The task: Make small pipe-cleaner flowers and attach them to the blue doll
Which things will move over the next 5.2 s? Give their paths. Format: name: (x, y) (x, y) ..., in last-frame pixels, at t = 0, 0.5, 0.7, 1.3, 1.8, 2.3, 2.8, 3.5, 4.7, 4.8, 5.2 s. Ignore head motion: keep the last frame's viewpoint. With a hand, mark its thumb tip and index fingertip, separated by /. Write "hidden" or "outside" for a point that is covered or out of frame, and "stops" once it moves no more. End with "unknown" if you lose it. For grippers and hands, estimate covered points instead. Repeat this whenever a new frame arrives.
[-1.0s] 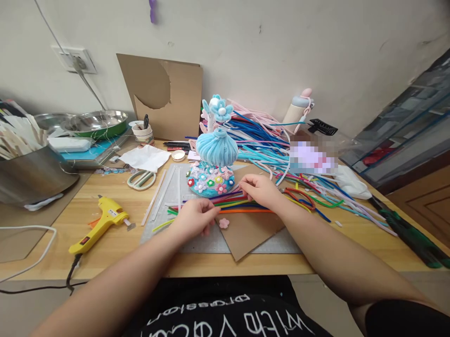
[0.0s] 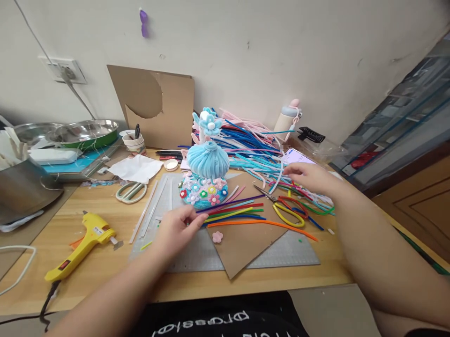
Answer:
long white pipe cleaner: hidden hidden hidden hidden (246, 188) (213, 219) (269, 220) (271, 222) (261, 211) (258, 214) (257, 206)
left hand: (204, 214)/(195, 226) (206, 218)/(195, 233) (206, 219)/(196, 234) (207, 222)/(198, 237) (214, 222)/(214, 229) (212, 219)/(209, 227) (214, 223)/(210, 226) (215, 221)/(211, 226) (211, 222)/(211, 225) (209, 222)/(209, 224) (212, 223)/(211, 226)
right hand: (292, 175)/(285, 175) (270, 164)/(261, 167) (258, 156)/(251, 157) (252, 151)/(252, 153) (254, 191)/(243, 192) (220, 221)/(219, 228) (219, 221)/(221, 227) (219, 221)/(219, 227) (218, 229)/(220, 237) (218, 234)/(217, 242) (219, 228)/(220, 235)

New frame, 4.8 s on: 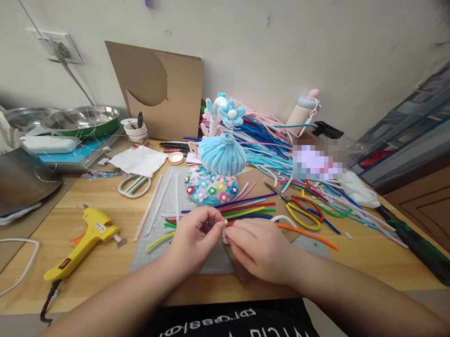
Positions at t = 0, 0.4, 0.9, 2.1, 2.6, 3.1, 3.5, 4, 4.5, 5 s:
long white pipe cleaner: (280, 218) (279, 209) (272, 211) (298, 247) (315, 266) (304, 272) (320, 316) (301, 305) (232, 178) (241, 177)
left hand: (222, 223)/(222, 226) (227, 226)/(224, 229) (230, 232)/(229, 238) (290, 247)/(289, 252) (274, 227)/(283, 225) (263, 237)/(267, 232) (261, 245)/(266, 247) (256, 238)/(260, 244) (247, 258)/(248, 249) (238, 281)/(248, 272)
right hand: (233, 239)/(231, 247) (234, 231)/(233, 238) (237, 227)/(234, 237) (300, 253)/(293, 257) (285, 222)/(291, 230) (271, 228)/(278, 236) (269, 242)/(272, 249) (262, 236)/(268, 243) (260, 243)/(269, 254) (251, 268)/(262, 280)

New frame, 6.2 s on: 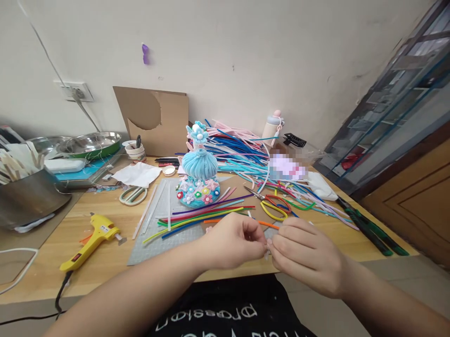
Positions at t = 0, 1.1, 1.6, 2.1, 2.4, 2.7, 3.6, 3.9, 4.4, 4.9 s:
long white pipe cleaner: (268, 245) (283, 261) (228, 191) (77, 262) (104, 251) (227, 255) (255, 188) (242, 185) (237, 186) (240, 182)
orange pipe cleaner: (266, 224) (266, 224) (264, 268) (207, 221) (177, 212) (203, 205) stops
yellow-handled scissors: (267, 205) (267, 205) (267, 205) (267, 205) (267, 205) (267, 205) (267, 205) (267, 205) (264, 202) (285, 184)
left hand: (266, 250)/(264, 254) (253, 210)/(252, 216) (239, 221)/(236, 222) (167, 267)/(175, 266) (169, 259)/(175, 257) (191, 252)/(201, 245) (247, 218)/(242, 219) (244, 218)/(238, 221) (239, 208)/(237, 212) (243, 197)/(243, 197)
right hand: (274, 254)/(274, 263) (260, 211)/(256, 213) (238, 245)/(242, 238) (221, 220)/(214, 215) (191, 219)/(183, 210) (205, 258)/(194, 239) (249, 209)/(248, 211) (249, 207)/(246, 208) (271, 209)/(271, 205) (278, 177)/(277, 178)

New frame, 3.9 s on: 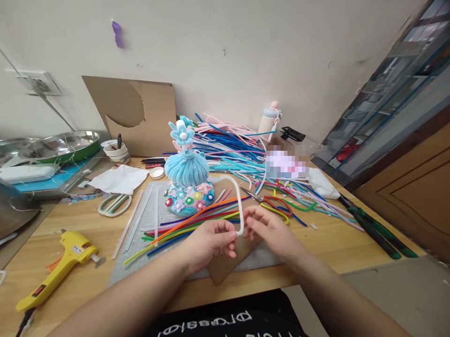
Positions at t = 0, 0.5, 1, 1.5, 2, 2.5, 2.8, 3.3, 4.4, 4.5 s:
long white pipe cleaner: (238, 191) (232, 191) (235, 187) (230, 174) (246, 184) (250, 177) (238, 179) stops
yellow-handled scissors: (270, 206) (263, 204) (286, 186) (266, 237) (265, 236) (272, 229) (269, 224) (259, 202) (259, 206) (259, 206)
left hand: (242, 234)/(235, 236) (235, 222)/(233, 225) (240, 208)/(239, 207) (242, 196)/(242, 198) (251, 206)/(250, 207) (256, 199)/(255, 202) (256, 199)/(252, 199) (169, 265)/(166, 276) (167, 271)/(169, 280) (167, 272)/(168, 279)
right hand: (247, 217)/(243, 217) (270, 212)/(270, 208) (278, 180)/(277, 180) (253, 238)/(262, 239) (251, 239)/(257, 239) (259, 225)/(255, 229) (257, 216)/(261, 231) (259, 209)/(261, 202) (261, 209)/(262, 207) (261, 209)/(262, 207)

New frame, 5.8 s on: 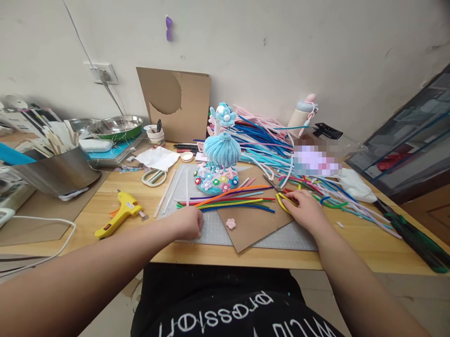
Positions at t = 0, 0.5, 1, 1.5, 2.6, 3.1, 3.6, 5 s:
small white pipe-cleaner ball: hidden hidden hidden (228, 202) (241, 206) (240, 209) (238, 209) (235, 217)
yellow hot glue gun: (122, 213) (122, 213) (122, 213) (122, 213) (122, 213) (114, 194) hidden (192, 229)
left hand: (196, 235)/(197, 234) (197, 230)/(199, 239) (225, 204)/(222, 210) (230, 203)/(230, 207) (137, 203)/(122, 193) (124, 203)/(111, 195) unknown
right hand: (284, 199)/(284, 197) (262, 208)/(258, 207) (226, 209)/(225, 211) (231, 202)/(231, 204) (235, 206)/(242, 208) (238, 208)/(242, 209) (239, 209)/(240, 211) (238, 218)/(236, 218)

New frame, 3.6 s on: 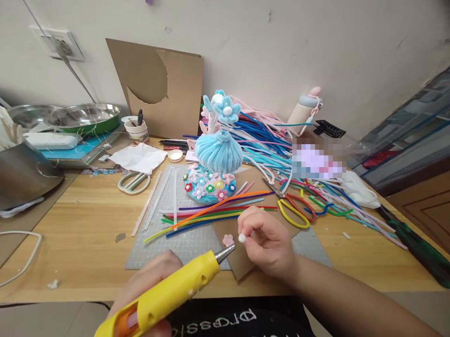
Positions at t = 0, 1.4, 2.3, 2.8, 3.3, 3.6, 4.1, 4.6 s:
small pink pipe-cleaner flower: (228, 241) (228, 241) (228, 241) (228, 241) (223, 226) (221, 217) (228, 219) (230, 223)
small white pipe-cleaner ball: (242, 238) (239, 250) (243, 239) (235, 228) (239, 219) (239, 223) (241, 223) (238, 221)
yellow hot glue gun: hidden (177, 286) (158, 275) (113, 223) (111, 232) stops
right hand: (243, 236)/(245, 242) (241, 250)/(240, 255) (244, 236)/(246, 241) (240, 231)/(238, 232) (243, 221)/(242, 221) (238, 225)/(241, 225) stops

